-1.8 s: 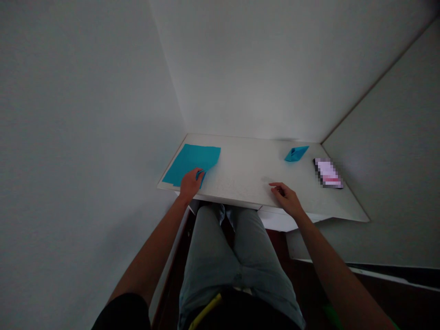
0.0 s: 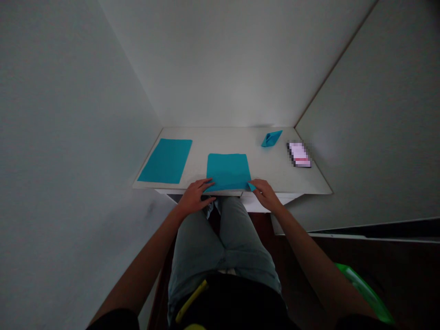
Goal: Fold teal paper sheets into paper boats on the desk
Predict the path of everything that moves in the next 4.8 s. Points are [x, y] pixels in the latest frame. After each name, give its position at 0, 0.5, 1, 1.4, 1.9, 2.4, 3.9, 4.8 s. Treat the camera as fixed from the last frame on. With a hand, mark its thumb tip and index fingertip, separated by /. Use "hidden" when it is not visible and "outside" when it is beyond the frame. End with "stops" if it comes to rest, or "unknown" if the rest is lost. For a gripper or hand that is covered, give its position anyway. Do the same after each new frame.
teal paper sheet: [229, 172] [234, 167] [233, 168] [236, 173] [244, 177] [235, 175] [236, 176] [236, 180]
left hand: [214, 198]/[216, 184] [218, 172]/[213, 167] [220, 177]/[220, 166] [226, 190]/[225, 174] [224, 175]/[224, 178] [227, 176]/[228, 165] [231, 183]/[232, 177] [228, 188]/[232, 177]
right hand: [250, 188]/[244, 186] [254, 156]/[253, 162] [236, 180]/[236, 167] [248, 179]/[251, 162] [260, 181]/[257, 180] [246, 176]/[241, 168] [243, 184]/[239, 178] [243, 190]/[238, 178]

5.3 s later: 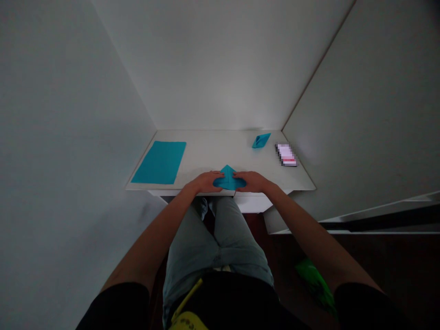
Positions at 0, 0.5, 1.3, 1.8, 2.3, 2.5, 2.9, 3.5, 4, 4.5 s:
left hand: [220, 190]/[225, 176] [223, 185]/[225, 177] [224, 179]/[225, 171] [224, 189]/[227, 179] [218, 191]/[223, 188] [218, 176]/[219, 175] [214, 173]/[213, 166] [211, 193]/[216, 183] [215, 185]/[214, 173] [216, 183]/[213, 175]
right hand: [236, 191]/[230, 177] [235, 188]/[232, 178] [238, 176]/[231, 169] [236, 193]/[231, 182] [245, 190]/[238, 187] [246, 178]/[242, 176] [243, 173]/[241, 164] [248, 193]/[240, 183] [243, 181]/[240, 174] [244, 179]/[244, 173]

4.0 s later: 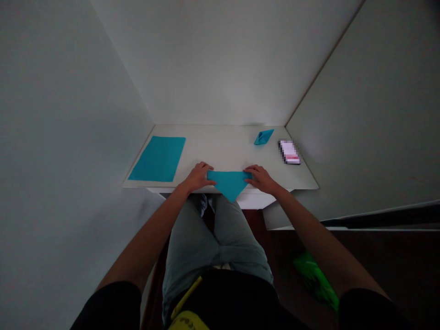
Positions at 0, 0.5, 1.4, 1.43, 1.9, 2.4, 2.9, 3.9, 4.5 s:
teal paper sheet: [230, 183] [231, 181] [232, 179] [232, 179] [233, 184] [234, 175] [232, 164] [233, 165] [235, 167]
left hand: [215, 183]/[214, 170] [216, 181]/[213, 172] [218, 182]/[215, 172] [218, 182]/[215, 172] [215, 180]/[217, 177] [217, 181]/[215, 181] [220, 173]/[216, 169] [221, 173]/[217, 170] [220, 171]/[218, 173]
right hand: [245, 179]/[241, 172] [245, 176]/[245, 170] [252, 170]/[254, 168] [252, 171]/[253, 168] [247, 182]/[244, 176] [247, 180]/[248, 179] [246, 171]/[245, 165] [244, 170]/[245, 165] [246, 169]/[248, 163]

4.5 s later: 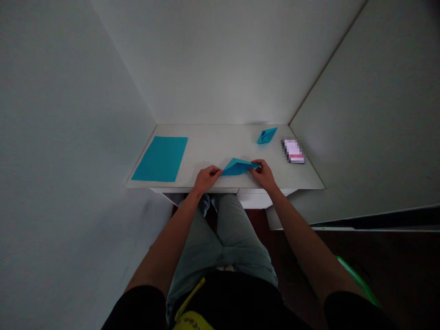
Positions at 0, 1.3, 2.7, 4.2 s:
teal paper sheet: [237, 167] [233, 177] [232, 167] [228, 168]
left hand: [222, 171]/[221, 173] [223, 174]/[224, 167] [228, 170]/[226, 162] [221, 168]/[224, 162]
right hand: [249, 169]/[251, 162] [243, 173]/[237, 169] [241, 167]/[243, 165] [236, 166]/[233, 162]

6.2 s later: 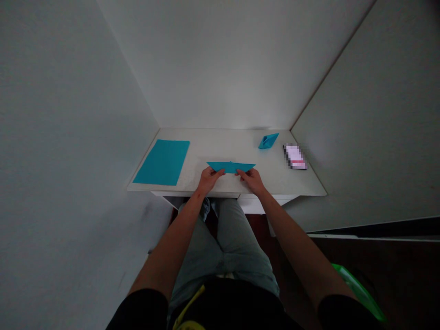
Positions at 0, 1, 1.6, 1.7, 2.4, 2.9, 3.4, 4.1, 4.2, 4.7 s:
teal paper sheet: [231, 168] [230, 170] [228, 170] [229, 172] [268, 158] [270, 154] stops
teal paper sheet: [163, 162] [163, 162] [163, 162] [163, 162] [163, 162] [163, 162] [164, 161] [217, 178] [217, 180] [223, 170]
left hand: [225, 170]/[222, 169] [207, 160]/[214, 167] [204, 160]/[210, 164] [206, 160]/[212, 166] [215, 163]/[219, 167] [218, 163]/[220, 168] [176, 171]/[167, 164] [214, 196]/[222, 190] [215, 194]/[222, 192] [207, 180]/[191, 163]
right hand: [237, 170]/[238, 174] [246, 163]/[237, 161] [238, 175]/[239, 169] [239, 180]/[239, 173] [270, 171]/[268, 170] [264, 166]/[267, 160] [264, 165]/[266, 163] [235, 203]/[229, 180] [234, 198]/[228, 182] [237, 179]/[239, 185]

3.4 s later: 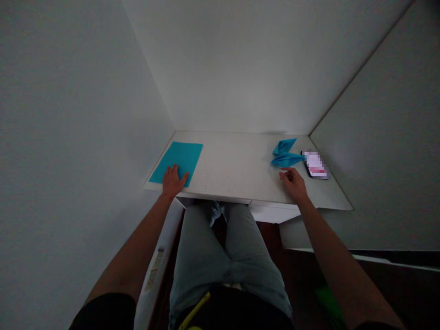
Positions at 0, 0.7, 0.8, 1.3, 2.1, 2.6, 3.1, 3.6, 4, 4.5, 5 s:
teal paper sheet: [178, 162] [228, 182] [229, 184] [235, 175] [236, 179] [237, 181] [238, 184] [240, 180] [239, 180] [239, 194] [237, 184]
left hand: [189, 172]/[181, 165] [225, 201]/[233, 195] [226, 198]/[233, 197] [218, 184]/[204, 166] [228, 191]/[226, 174] [224, 190]/[227, 182] [222, 184]/[225, 179] [232, 184]/[232, 178] [235, 187]/[234, 178] [233, 186]/[241, 189] [228, 197]/[230, 184]
right hand: [280, 172]/[281, 169] [246, 210]/[241, 186] [246, 204]/[240, 187] [249, 184]/[251, 191] [243, 199]/[243, 181] [252, 192]/[249, 185] [256, 191]/[250, 184] [249, 187]/[248, 181] [244, 201]/[242, 188] [246, 196]/[242, 185] [243, 198]/[246, 181]

